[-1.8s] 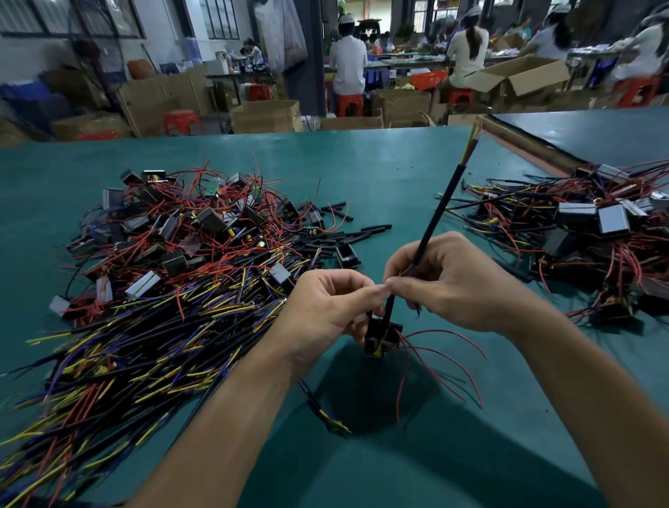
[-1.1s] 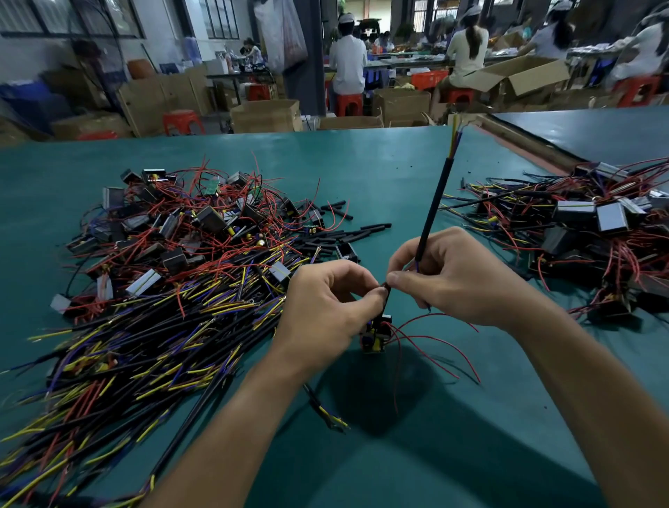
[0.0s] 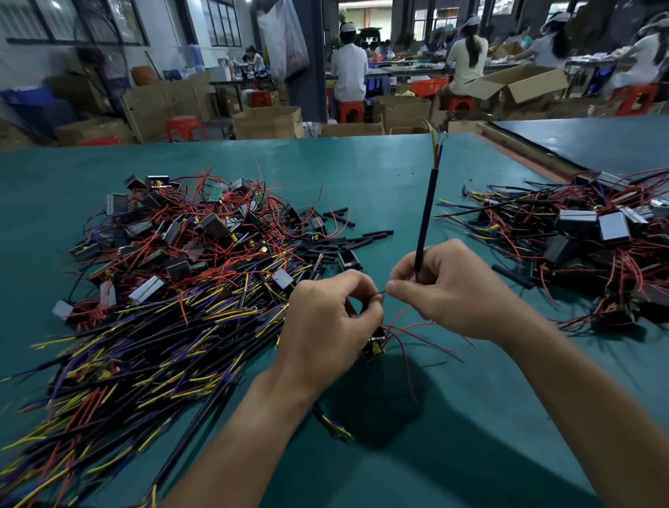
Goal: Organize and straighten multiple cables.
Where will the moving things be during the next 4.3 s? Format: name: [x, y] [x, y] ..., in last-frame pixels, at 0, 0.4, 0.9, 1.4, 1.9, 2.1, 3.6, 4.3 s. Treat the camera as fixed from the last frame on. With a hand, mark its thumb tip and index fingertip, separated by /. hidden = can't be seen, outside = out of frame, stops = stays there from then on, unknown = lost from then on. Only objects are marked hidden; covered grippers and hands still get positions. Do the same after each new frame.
black wire harness with module and red leads: [395, 289] [395, 289] [391, 287] [392, 288] [394, 268] [394, 271] [384, 273] [395, 271]
left hand: [380, 295]/[377, 298] [375, 295]/[373, 301] [377, 294]/[380, 301] [376, 293]/[382, 309] [368, 285]/[372, 297] [370, 286]/[375, 300] [381, 299]/[382, 299] [376, 297]/[376, 297]
right hand: [384, 282]/[398, 297] [385, 287]/[399, 296] [382, 282]/[393, 296] [384, 283]/[392, 294] [401, 273]/[393, 271] [396, 276]/[390, 274] [385, 270]/[382, 274] [387, 278]/[384, 274]

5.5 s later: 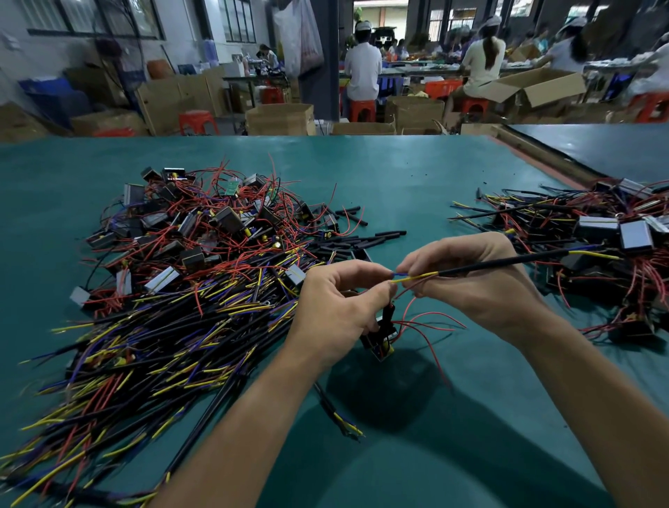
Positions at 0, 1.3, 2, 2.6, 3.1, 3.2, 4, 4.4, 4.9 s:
left hand: [391, 283]/[393, 280] [397, 283]/[397, 286] [395, 290]/[393, 294] [396, 293]/[391, 294] [402, 287]/[410, 297] [400, 289]/[409, 299] [393, 288]/[404, 294] [391, 288]/[400, 293] [394, 282]/[393, 280]
right hand: [408, 284]/[409, 271] [411, 289]/[409, 287] [413, 286]/[414, 287] [412, 291]/[412, 287] [406, 285]/[404, 285] [405, 286]/[404, 279] [410, 282]/[396, 284] [408, 290]/[394, 293] [412, 275]/[407, 276]

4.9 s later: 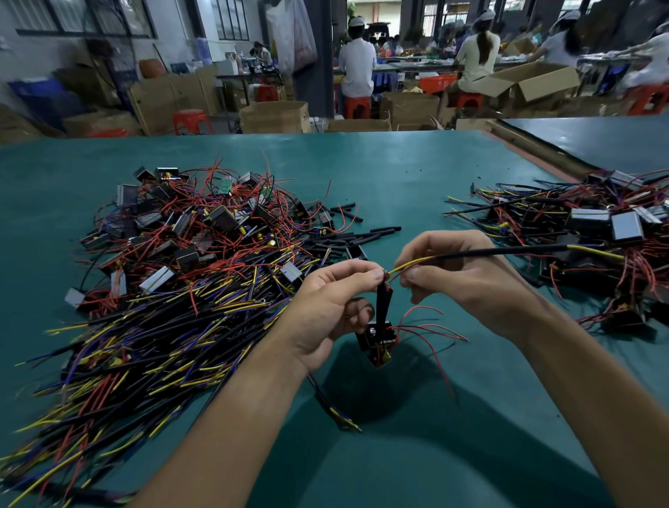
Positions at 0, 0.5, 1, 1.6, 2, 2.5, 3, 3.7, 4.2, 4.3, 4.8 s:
left hand: [387, 277]/[386, 275] [386, 278]/[385, 281] [392, 279]/[397, 290] [387, 275]/[392, 288] [387, 284]/[390, 289] [382, 287]/[382, 289] [380, 281]/[383, 287] [388, 282]/[386, 292] [390, 291]/[391, 291] [388, 287]/[387, 285] [382, 282]/[392, 277]

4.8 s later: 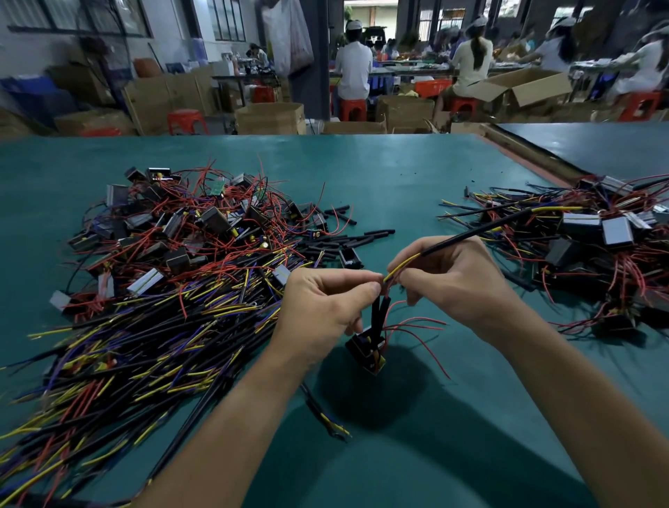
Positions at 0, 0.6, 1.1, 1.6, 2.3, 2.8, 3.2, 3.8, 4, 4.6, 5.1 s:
black wire harness with module and red leads: [403, 264] [404, 267] [404, 275] [404, 274] [405, 270] [402, 277] [404, 273] [404, 274] [405, 278] [416, 280] [419, 278]
left hand: [375, 286]/[385, 281] [373, 285]/[384, 282] [378, 287]/[369, 283] [376, 289]/[364, 285] [383, 293]/[385, 290] [380, 295]/[385, 295] [379, 294]/[383, 291] [379, 296]/[380, 296] [377, 297]/[385, 298] [392, 302]/[394, 305] [401, 303]/[393, 306]
right hand: [399, 274]/[392, 275] [391, 282]/[387, 281] [384, 288]/[382, 288] [388, 290]/[381, 290] [383, 280]/[383, 288] [384, 288]/[378, 289] [386, 282]/[386, 286] [394, 284]/[383, 287] [393, 286]/[384, 291] [391, 292]/[390, 298] [403, 289]/[401, 294]

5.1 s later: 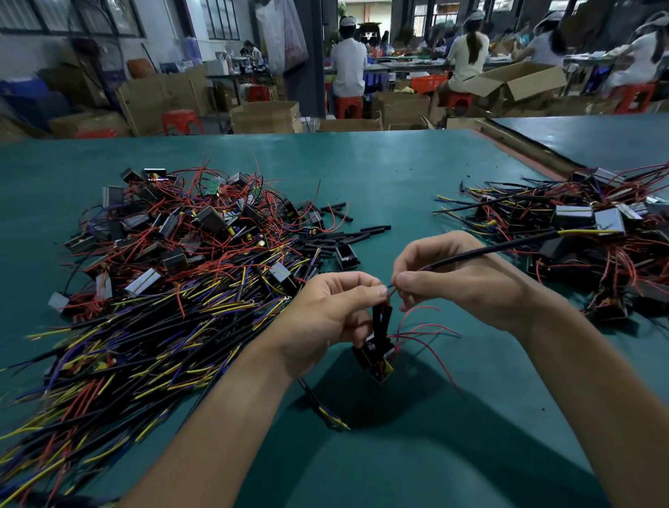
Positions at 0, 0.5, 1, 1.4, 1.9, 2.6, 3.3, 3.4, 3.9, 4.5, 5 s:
black wire harness with module and red leads: [413, 272] [410, 271] [416, 272] [412, 273] [397, 271] [393, 273] [393, 275] [390, 276] [390, 266] [398, 264] [398, 267]
left hand: [395, 298]/[388, 301] [383, 293]/[380, 302] [403, 326]/[387, 303] [403, 309]/[384, 289] [401, 295]/[376, 279] [399, 312]/[374, 279] [394, 321]/[377, 283] [382, 329]/[373, 298] [401, 313]/[363, 303] [382, 297]/[379, 284] [382, 290]/[391, 274]
right hand: [396, 284]/[395, 289] [388, 289]/[396, 275] [405, 283]/[403, 265] [393, 287]/[397, 267] [396, 267]/[399, 258] [396, 273]/[404, 271] [392, 275]/[397, 267] [393, 276]/[397, 269] [381, 258]/[392, 259] [394, 253]/[393, 260] [390, 263]/[390, 271]

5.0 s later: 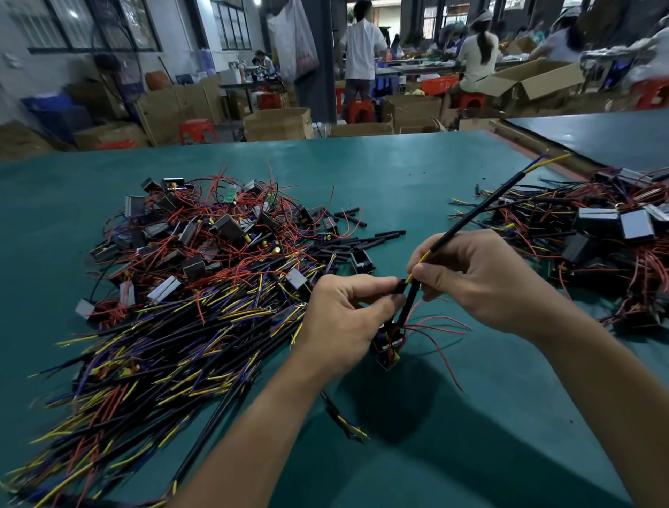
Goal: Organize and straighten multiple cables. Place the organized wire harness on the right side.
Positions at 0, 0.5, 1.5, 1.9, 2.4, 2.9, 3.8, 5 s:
black wire harness with module and red leads: [417, 272] [420, 277] [416, 277] [416, 276] [406, 269] [410, 261] [539, 235] [529, 262]
left hand: [401, 296]/[410, 280] [401, 304]/[412, 288] [399, 293]/[407, 281] [408, 308]/[403, 285] [405, 293]/[392, 275] [407, 315]/[384, 293] [363, 327]/[389, 313] [333, 287]/[329, 269]
right hand: [409, 269]/[409, 277] [418, 260]/[417, 252] [410, 260]/[416, 253] [407, 266]/[412, 257] [395, 263]/[398, 276] [417, 245]/[417, 264] [513, 183]/[506, 183] [370, 292]/[364, 297]

